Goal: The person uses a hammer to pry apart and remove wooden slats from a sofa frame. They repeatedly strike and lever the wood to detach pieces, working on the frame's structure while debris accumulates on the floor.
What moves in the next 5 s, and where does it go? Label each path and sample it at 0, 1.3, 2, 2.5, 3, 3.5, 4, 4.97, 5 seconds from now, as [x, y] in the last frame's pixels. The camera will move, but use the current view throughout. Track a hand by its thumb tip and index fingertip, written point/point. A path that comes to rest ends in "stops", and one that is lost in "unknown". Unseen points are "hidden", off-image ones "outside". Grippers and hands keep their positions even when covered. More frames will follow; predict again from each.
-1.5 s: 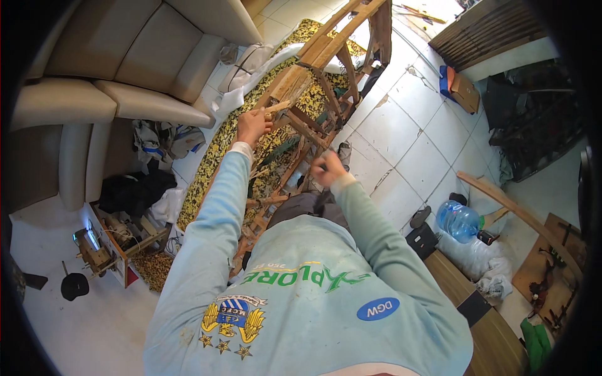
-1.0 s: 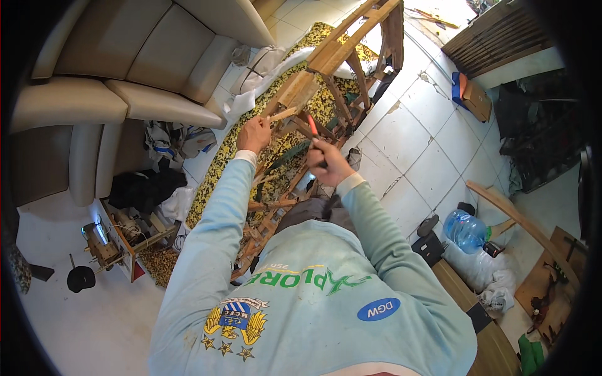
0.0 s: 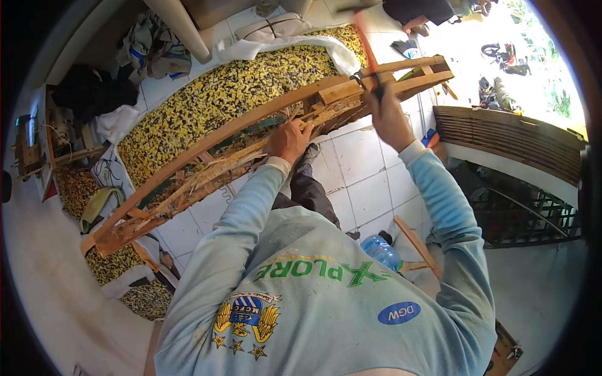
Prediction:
hammer with orange and black handle: [370, 55] [380, 172] [328, 162] [335, 180] [326, 162] [323, 158] [319, 144] [318, 144] [311, 139]
wooden sofa frame: [273, 136] [339, 128] [320, 132] [326, 133] [335, 136] [335, 136] [317, 132] [311, 127] [314, 127]
broken piece of wooden slat: [321, 118] hidden [332, 204] stops
thin wood splinter: hidden hidden hidden [300, 129] [314, 103] hidden hidden hidden hidden
left hand: [310, 126]/[302, 127] [392, 106]/[383, 85] [262, 150]/[253, 109] [295, 140]/[283, 131] [313, 110]/[309, 123] [274, 73]/[250, 41] [265, 151]/[243, 112] [262, 145]/[240, 106] [262, 144]/[240, 105]
right hand: [372, 102]/[376, 93] [369, 196]/[357, 201] [327, 174]/[318, 179] [331, 185]/[324, 189] [321, 172]/[312, 178] [314, 178]/[310, 186] [314, 165]/[311, 172] [306, 162]/[298, 167] [303, 159]/[297, 165]

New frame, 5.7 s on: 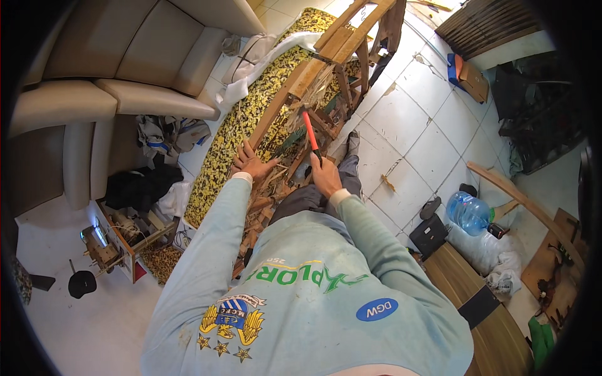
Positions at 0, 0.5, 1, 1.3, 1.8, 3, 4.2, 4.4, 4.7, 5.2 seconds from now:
hammer with orange and black handle: [311, 134] [319, 138] [359, 133] [356, 138] [361, 146] [350, 157] [351, 128] [362, 134] [357, 122] [400, 100]
wooden sofa frame: [299, 120] [301, 123] [319, 124] [323, 123] [326, 124] [324, 128] [319, 122] stops
left hand: [277, 161]/[243, 139] [299, 129]/[278, 110] [328, 142]/[307, 124] [329, 141]/[309, 128] [322, 134]/[310, 129] [314, 145]/[303, 143] [310, 149]/[284, 119] stops
right hand: [314, 157]/[316, 163] [322, 160]/[323, 173] [354, 156]/[351, 170] [355, 160]/[351, 176] [359, 167]/[356, 182] [354, 182]/[361, 185] [357, 152]/[360, 158] [357, 155]/[359, 159] [359, 148]/[360, 154] [385, 125]/[386, 131]

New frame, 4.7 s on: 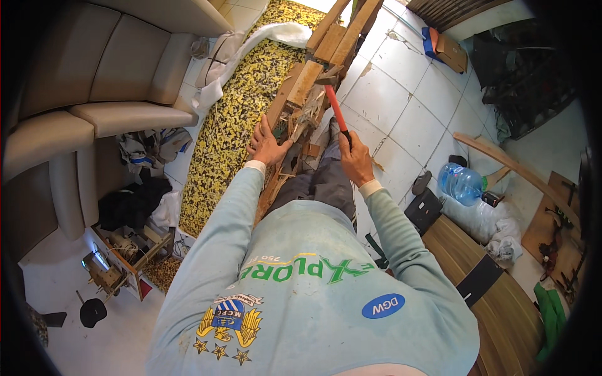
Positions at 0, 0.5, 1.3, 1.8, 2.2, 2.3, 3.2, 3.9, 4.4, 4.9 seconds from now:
hammer with orange and black handle: [337, 110] [379, 83] [352, 97] [345, 106] [321, 125] [324, 117] [334, 122] [326, 125] [353, 108] [334, 124]
right hand: [341, 136]/[344, 142] [366, 110]/[367, 116] [357, 120]/[359, 124] [348, 133]/[353, 135] [334, 148]/[342, 147] [336, 141]/[343, 140] [340, 146]/[345, 146] [335, 149]/[342, 150] [352, 130]/[354, 133] [344, 139]/[354, 141]

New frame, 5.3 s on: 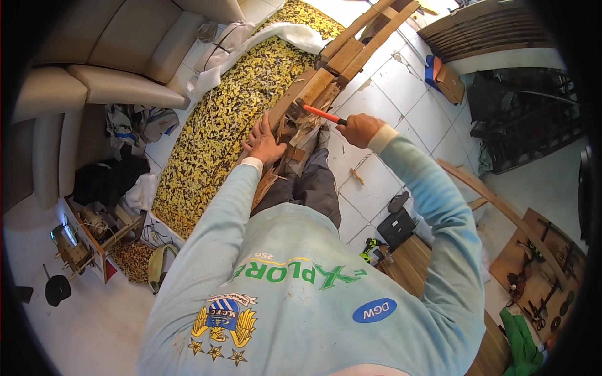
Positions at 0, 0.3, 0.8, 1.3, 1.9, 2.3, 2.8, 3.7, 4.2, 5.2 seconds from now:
hammer with orange and black handle: [323, 115] [313, 64] [337, 122] [338, 118] [346, 105] [359, 112] [351, 108] [338, 118] [341, 111] [305, 114]
left hand: [284, 145]/[263, 112] [288, 145]/[265, 113] [289, 149]/[267, 115] [287, 147]/[266, 115] [283, 148]/[262, 115] [277, 147]/[258, 112] [275, 138]/[253, 112] [311, 116]/[283, 83] [304, 97]/[283, 84] [285, 118]/[260, 104]
right hand: [340, 126]/[352, 129] [334, 77]/[344, 79] [349, 141]/[357, 147] [356, 136]/[368, 137] [354, 131]/[353, 136] [335, 115]/[338, 122] [342, 133]/[344, 135] [343, 140]/[347, 146] [347, 136]/[346, 139] [330, 131]/[337, 131]

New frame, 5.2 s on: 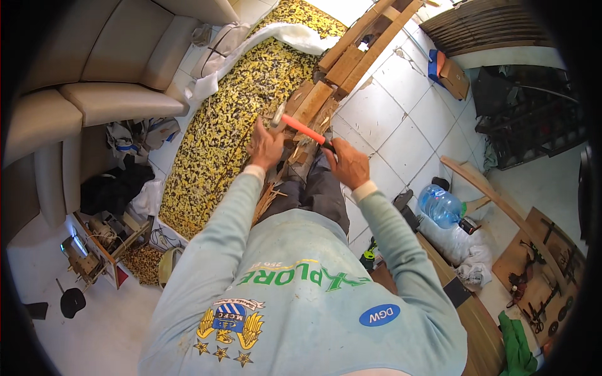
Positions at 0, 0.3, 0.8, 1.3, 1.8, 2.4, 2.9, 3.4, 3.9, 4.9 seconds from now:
hammer with orange and black handle: [305, 131] [355, 90] [375, 124] [303, 96] [297, 94] [309, 114] [307, 126] [301, 92] [307, 91] [362, 134]
wooden sofa frame: [296, 130] [289, 130] [272, 121] [261, 126] [259, 125] [258, 124] [262, 119] [256, 121] [250, 134] [281, 150]
left hand: [285, 132]/[259, 117] [275, 149]/[249, 140] [229, 119]/[219, 122] [231, 117]/[217, 119] unknown
right hand: [330, 148]/[337, 147] [362, 114]/[369, 119] [374, 147]/[370, 160] [315, 128]/[322, 123] [313, 117]/[319, 106] [316, 131]/[311, 140] [303, 133]/[299, 136] [299, 120]/[301, 121] [328, 124]/[335, 117] [374, 161]/[382, 159]

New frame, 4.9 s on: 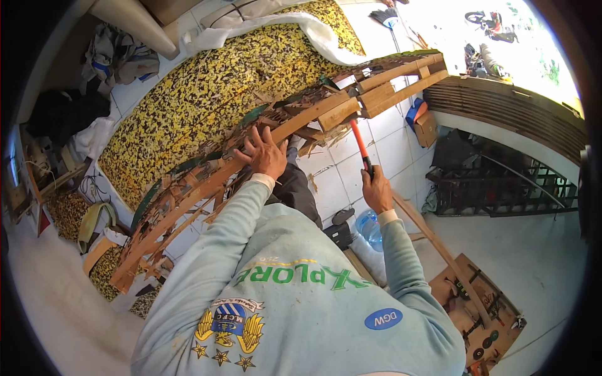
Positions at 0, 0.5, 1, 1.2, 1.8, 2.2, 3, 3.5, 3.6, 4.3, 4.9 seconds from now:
hammer with orange and black handle: [361, 145] [374, 131] [375, 146] [372, 137] [372, 140] [367, 140] [387, 121] [340, 127] [334, 122] [347, 121] [343, 103]
wooden sofa frame: [277, 130] [280, 130] [282, 141] [282, 140] [278, 141] [283, 128] [291, 105] [267, 96] [264, 94] [206, 86] [247, 76]
left hand: [284, 143]/[266, 128] [286, 153]/[267, 133] [295, 166]/[276, 149] stops
right hand: [365, 171]/[370, 172] [374, 167]/[382, 165] [387, 173]/[395, 172] [387, 162]/[394, 158] [378, 166]/[382, 169] [386, 163]/[387, 168] [385, 148]/[381, 159] [334, 142]/[330, 149] [329, 137]/[325, 143] [340, 128]/[339, 136] [335, 114]/[332, 112]

